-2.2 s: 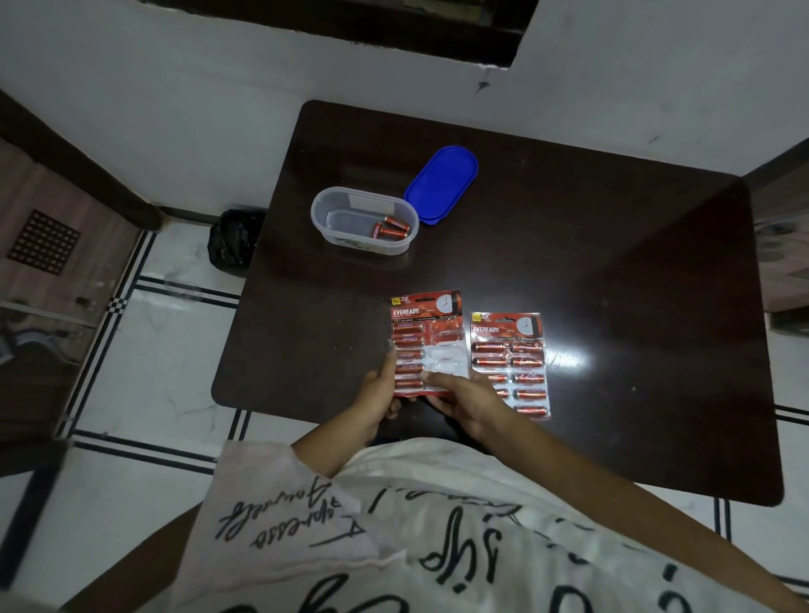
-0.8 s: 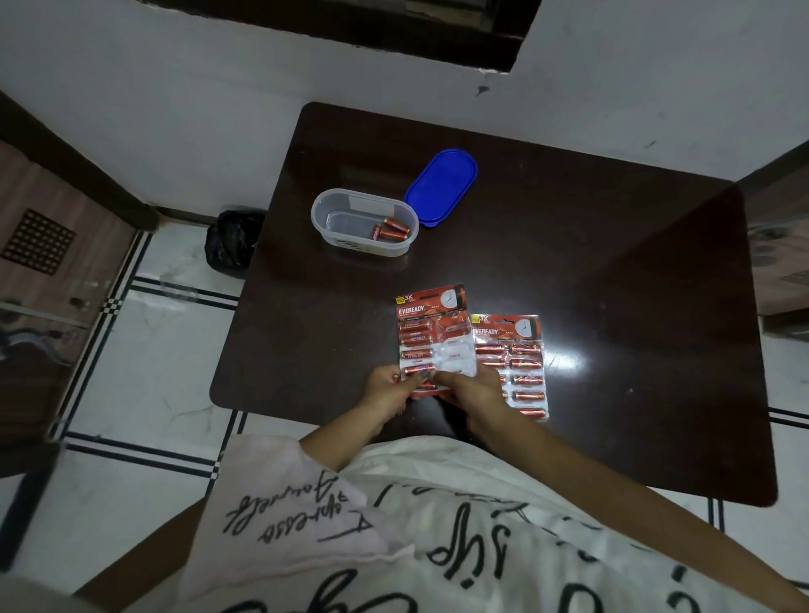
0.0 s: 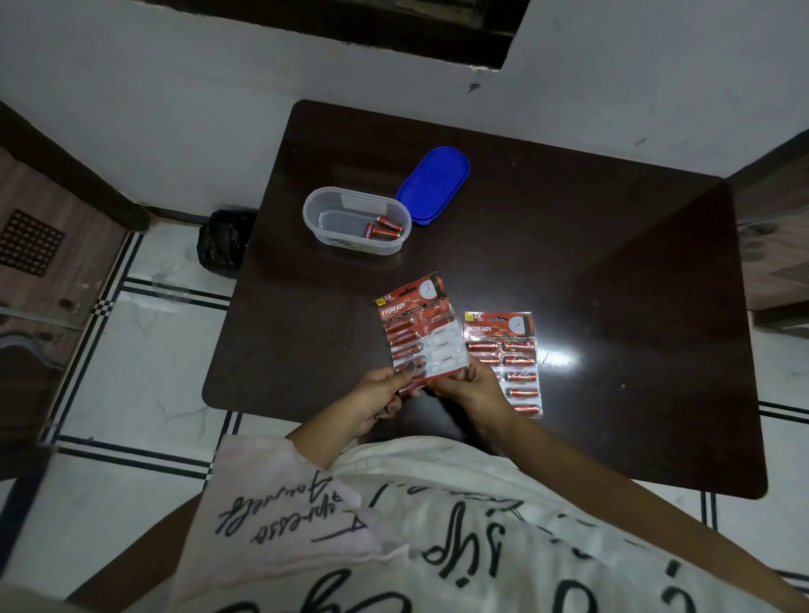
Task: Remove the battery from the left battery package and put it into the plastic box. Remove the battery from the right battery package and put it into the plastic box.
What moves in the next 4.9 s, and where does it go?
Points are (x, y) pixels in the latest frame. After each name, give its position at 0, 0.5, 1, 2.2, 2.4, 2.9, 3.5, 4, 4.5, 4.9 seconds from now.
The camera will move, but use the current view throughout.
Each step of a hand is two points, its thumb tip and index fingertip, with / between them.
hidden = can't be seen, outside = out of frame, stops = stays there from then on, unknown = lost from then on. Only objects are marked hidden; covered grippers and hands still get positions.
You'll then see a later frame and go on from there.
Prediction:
red AA battery: (411, 383) (389, 391) (382, 397) (357, 331) (352, 319) (351, 231) (336, 187) stops
red AA battery: (410, 364) (406, 358) (408, 362) (486, 345) (454, 311) (365, 215) (381, 207) (353, 204) stops
left hand: (415, 364)/(418, 379) (402, 357)/(410, 360) (402, 362)/(414, 371) (379, 352)/(374, 356) (360, 310)/(362, 299) (357, 231)/(358, 210) (360, 204)/(357, 187) (399, 326)/(386, 328) (403, 325)/(400, 339) (411, 337)/(411, 341)
right hand: (430, 388)/(430, 364) (451, 358)/(440, 354) (447, 344)/(421, 342) (488, 349)/(499, 363) (460, 301)/(461, 307) (365, 221)/(368, 214) (375, 211)/(380, 200) (449, 315)/(456, 305) (432, 334)/(432, 322) (457, 325)/(423, 332)

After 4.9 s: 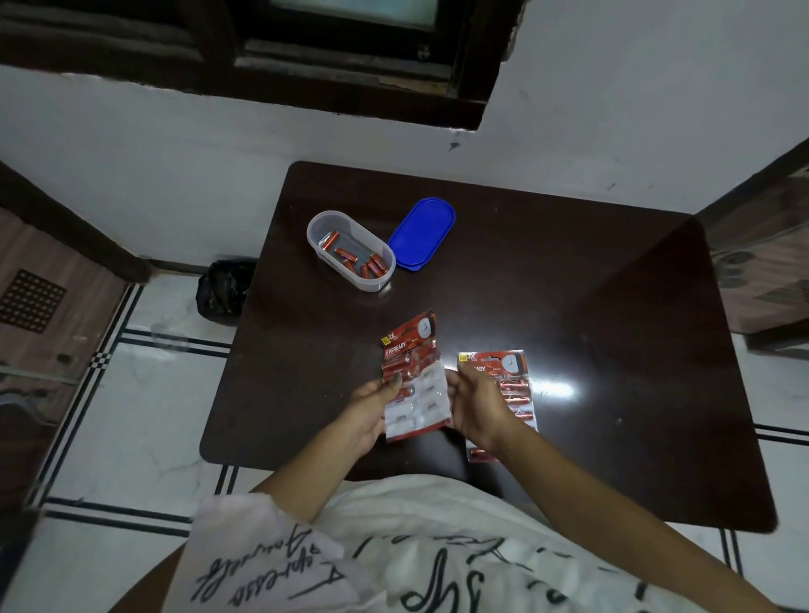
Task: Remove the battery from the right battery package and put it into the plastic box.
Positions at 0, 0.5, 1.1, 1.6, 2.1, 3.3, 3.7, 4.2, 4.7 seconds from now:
red and white Eveready battery package: (415, 378) (425, 386) (428, 382) (431, 378) (431, 378) (429, 359) (444, 387) (430, 392) (432, 399)
left hand: (406, 382)/(406, 385) (413, 387)/(409, 388) (415, 375)/(422, 382) (419, 375)/(410, 376) (416, 377)/(409, 376) (406, 363)/(415, 361) (420, 378)/(425, 364) (422, 360)/(416, 363) (423, 373)/(411, 368)
right hand: (450, 367)/(418, 376) (436, 404)/(429, 399) (436, 375)/(423, 379) (442, 387)/(437, 379) (474, 360)/(436, 372) (451, 377)/(450, 374) (477, 350)/(439, 366) (442, 367)/(434, 361) (428, 385)/(430, 381)

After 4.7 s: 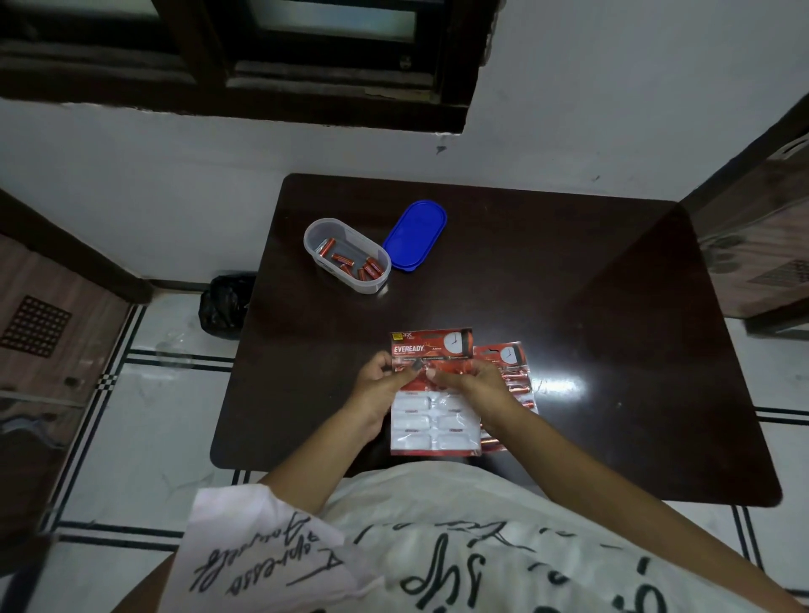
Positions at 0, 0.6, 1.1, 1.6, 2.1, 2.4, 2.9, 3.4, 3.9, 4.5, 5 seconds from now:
red and white Eveready battery package: (434, 392) (439, 388) (434, 381) (437, 372) (446, 350) (417, 339) (408, 376) stops
clear oval plastic box: (348, 255) (348, 255) (348, 255) (348, 255) (348, 255) (348, 255) (348, 255) (343, 253) (352, 271) (355, 279) (355, 279)
handful of red AA batteries: hidden hidden hidden hidden (483, 357) (480, 328) (451, 331) (354, 259) (359, 276) stops
left hand: (423, 366)/(411, 363) (433, 367)/(416, 368) (425, 356)/(436, 367) (423, 347)/(429, 364) (427, 329)/(437, 344) (401, 327)/(412, 340) (385, 354)/(368, 345) (339, 295)/(337, 254) (351, 299)/(356, 294) (474, 428)/(468, 425) (480, 415)/(475, 416)
right hand: (428, 377)/(431, 374) (433, 371)/(436, 367) (439, 364)/(430, 363) (443, 362)/(436, 356) (451, 346)/(449, 339) (487, 334)/(482, 330) (464, 327)/(458, 337) (351, 245)/(359, 248) (411, 256)/(410, 255) (515, 414)/(535, 406) (507, 408)/(510, 396)

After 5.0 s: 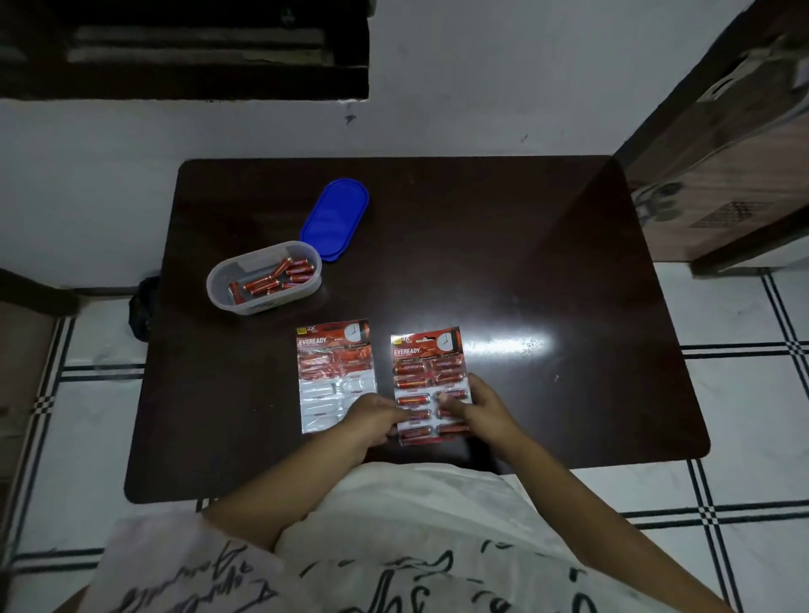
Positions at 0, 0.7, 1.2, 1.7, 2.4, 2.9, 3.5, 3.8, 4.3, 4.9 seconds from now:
left hand: (411, 411)/(405, 413) (439, 414)/(433, 407) (436, 411)/(437, 407) (436, 409)/(435, 406) (430, 408)/(435, 408) (428, 389)/(439, 399) (422, 405)/(438, 405) (429, 404)/(436, 406) (424, 397)/(438, 404) (436, 416)/(434, 406)
right hand: (439, 400)/(443, 385) (449, 422)/(442, 400) (448, 418)/(447, 399) (461, 391)/(451, 402) (454, 399)/(450, 404) (461, 393)/(459, 396) (461, 392)/(455, 396) (463, 394)/(455, 396) (463, 391)/(456, 397) (454, 396)/(455, 393)

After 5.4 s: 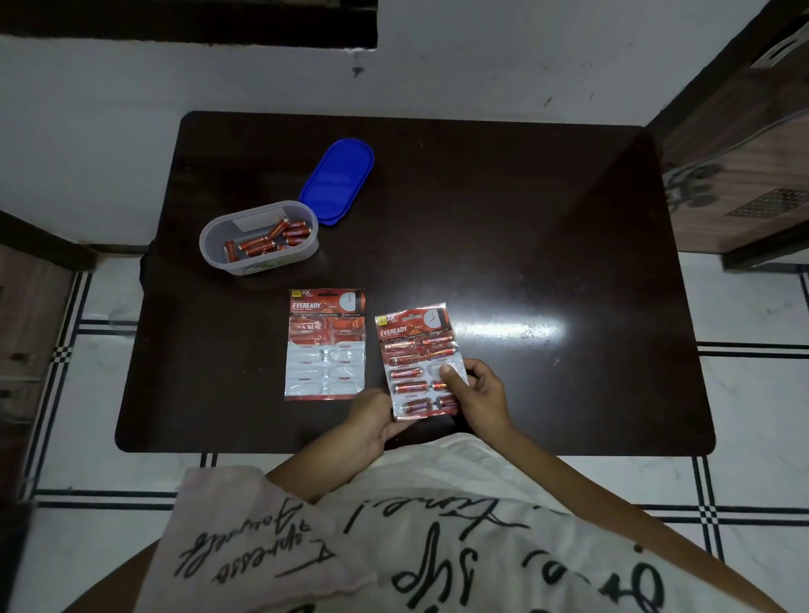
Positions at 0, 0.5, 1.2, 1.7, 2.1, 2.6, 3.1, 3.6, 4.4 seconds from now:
red AA battery: hidden hidden (372, 381) (389, 413) (386, 392) (382, 367) stops
left hand: (406, 394)/(417, 388) (402, 386)/(395, 388) (359, 372)/(374, 380) (420, 373)/(417, 384) (405, 353)/(410, 369) (404, 350)/(408, 367) stops
right hand: (442, 371)/(445, 369) (426, 391)/(427, 373) (433, 377)/(432, 360) (427, 385)/(429, 364) (428, 385)/(427, 364) (442, 368)/(423, 368) (428, 362)/(415, 363) (434, 366)/(424, 375) (432, 361)/(416, 365)

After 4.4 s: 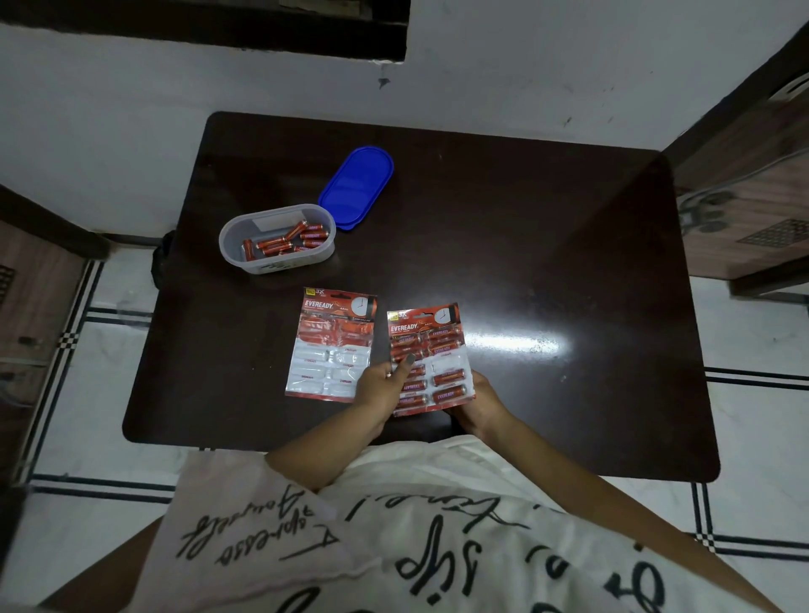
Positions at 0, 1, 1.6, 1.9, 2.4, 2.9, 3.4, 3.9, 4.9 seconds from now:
red AA battery: (389, 373) (388, 375) (388, 376) (388, 377) (388, 378) (389, 379) (389, 378) (348, 334) (264, 244)
red AA battery: hidden hidden hidden hidden (443, 409) (441, 413) (459, 410) (476, 408) (288, 233)
left hand: (411, 354)/(414, 373) (408, 354)/(413, 374) (404, 351)/(414, 367) (408, 350)/(415, 365) (422, 363)/(415, 365) (421, 362)/(414, 365) (416, 356)/(414, 362) (414, 355)/(396, 393) (263, 248)/(263, 236)
right hand: (440, 370)/(424, 373) (431, 373)/(424, 375) (441, 383)/(444, 373) (455, 369)/(434, 366) (434, 392)/(436, 392) (429, 390)/(435, 397) (448, 380)/(439, 386) (478, 382)/(482, 389) (294, 227)/(301, 225)

